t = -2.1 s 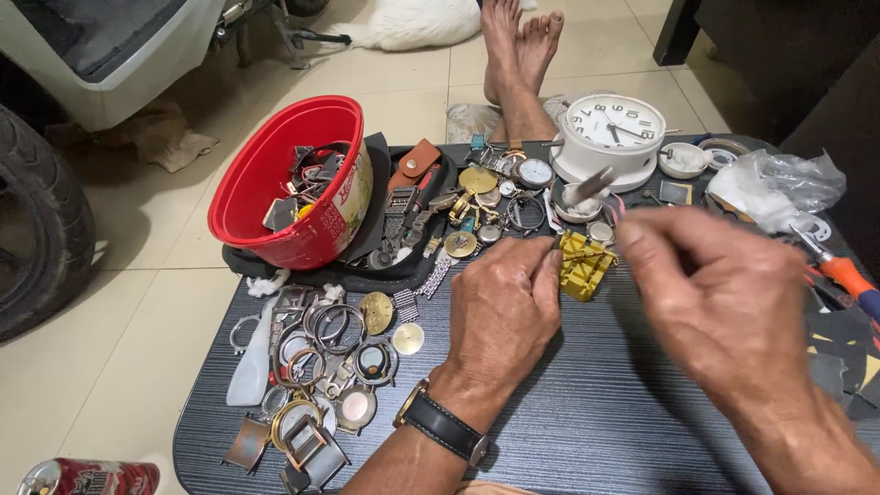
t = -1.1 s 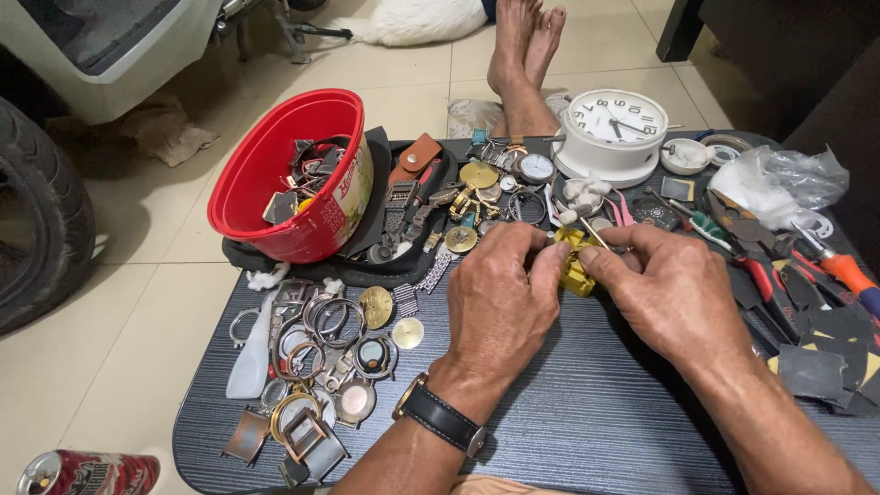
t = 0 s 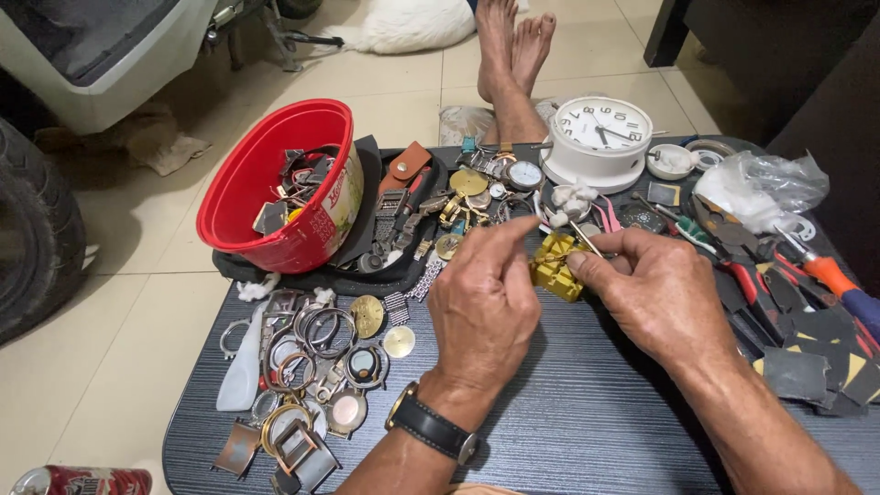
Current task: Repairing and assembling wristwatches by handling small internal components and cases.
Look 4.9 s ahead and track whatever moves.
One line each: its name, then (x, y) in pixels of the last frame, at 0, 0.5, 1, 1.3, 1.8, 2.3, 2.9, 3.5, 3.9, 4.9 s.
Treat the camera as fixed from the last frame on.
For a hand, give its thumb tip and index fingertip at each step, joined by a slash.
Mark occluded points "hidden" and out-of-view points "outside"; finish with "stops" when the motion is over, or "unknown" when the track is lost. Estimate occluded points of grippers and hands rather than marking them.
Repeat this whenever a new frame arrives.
thin pin punch tool: hidden (501, 275) (484, 280) hidden hidden hidden hidden hidden hidden hidden
left hand: (510, 251)/(533, 221) (509, 282)/(507, 233) (512, 238)/(485, 208) (515, 232)/(481, 192) (533, 238)/(520, 233) (539, 234)/(523, 234) (538, 234)/(524, 233) (538, 235)/(524, 234) (539, 235)/(525, 234) (539, 243)/(523, 236)
right hand: (580, 264)/(589, 262) (584, 265)/(594, 259) (584, 267)/(594, 261) (581, 267)/(594, 262) (581, 268)/(596, 262) (584, 267)/(594, 260) (583, 267)/(593, 262) (582, 267)/(591, 263) (581, 266)/(591, 261) (560, 257)/(600, 270)

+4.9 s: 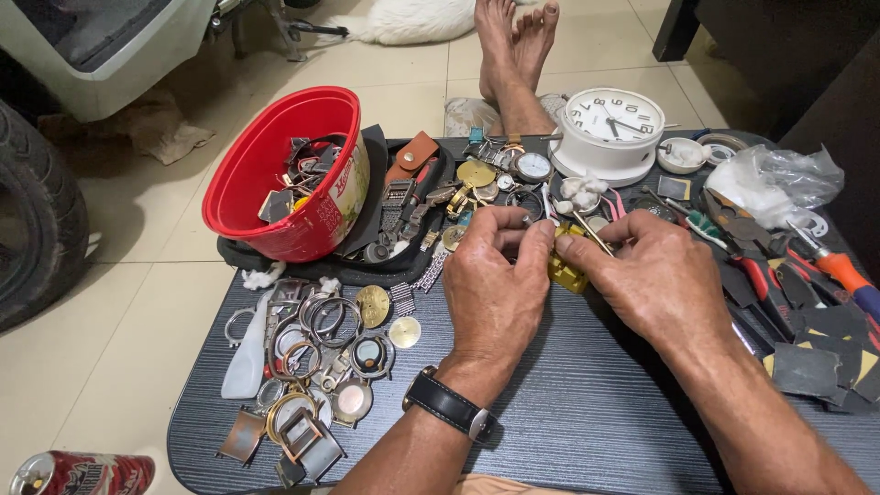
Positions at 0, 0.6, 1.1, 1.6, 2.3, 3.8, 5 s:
small watchmaker's hammer: (594, 235) (593, 225) (599, 221) (610, 226) (607, 232) (626, 243) (646, 263)
left hand: (545, 231)/(529, 224) (542, 231)/(527, 214) (553, 239)/(541, 218) (518, 226)/(533, 207) (568, 255)/(545, 234) (555, 248)/(552, 226) (577, 249)/(561, 246)
right hand: (566, 246)/(606, 260) (603, 250)/(596, 259) (605, 247)/(599, 264) (612, 264)/(605, 256) (609, 268)/(606, 252) (606, 223)/(598, 225) (630, 230)/(613, 228)

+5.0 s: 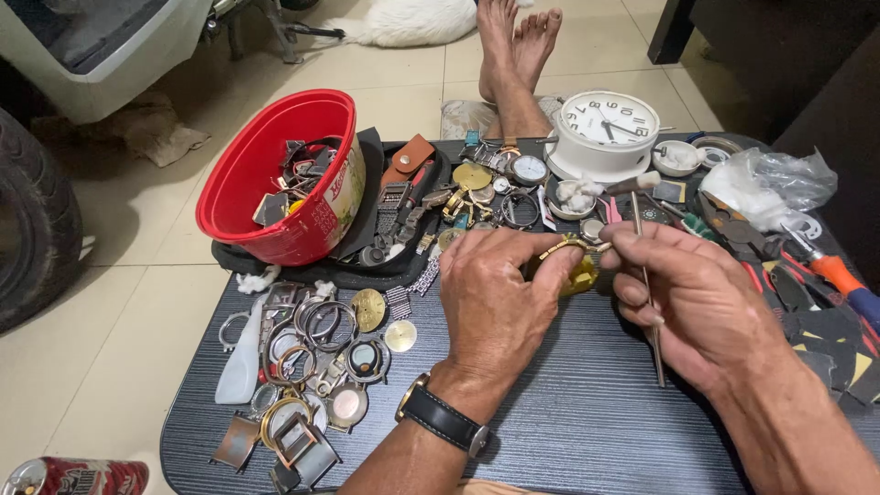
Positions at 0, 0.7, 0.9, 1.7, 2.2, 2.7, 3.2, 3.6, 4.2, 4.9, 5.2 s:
left hand: (574, 254)/(559, 251) (549, 255)/(551, 249) (542, 260)/(545, 246) (532, 253)/(535, 244) (524, 247)/(531, 238) (524, 263)/(546, 208) (538, 242)/(544, 236) (534, 242)/(543, 241) (528, 244)/(540, 234) (525, 247)/(535, 244) (526, 246)/(531, 237)
right hand: (627, 235)/(610, 233) (599, 280)/(604, 272) (597, 277)/(601, 266) (599, 278)/(598, 271) (598, 278)/(597, 270) (598, 278)/(597, 270) (600, 276)/(597, 267) (600, 278)/(597, 269) (594, 278)/(597, 276) stops

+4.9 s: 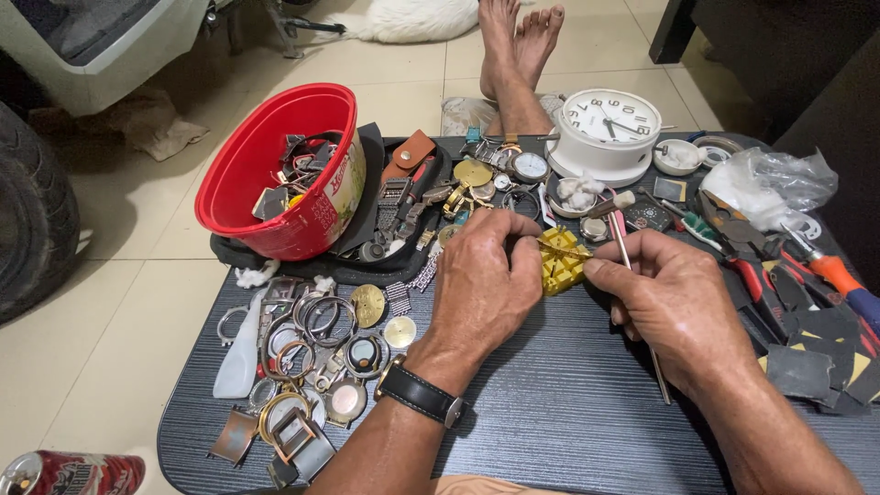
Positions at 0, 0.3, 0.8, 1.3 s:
right hand: (592, 275)/(592, 271) (593, 272)/(594, 273) (594, 270)/(595, 272) (599, 258)/(599, 272)

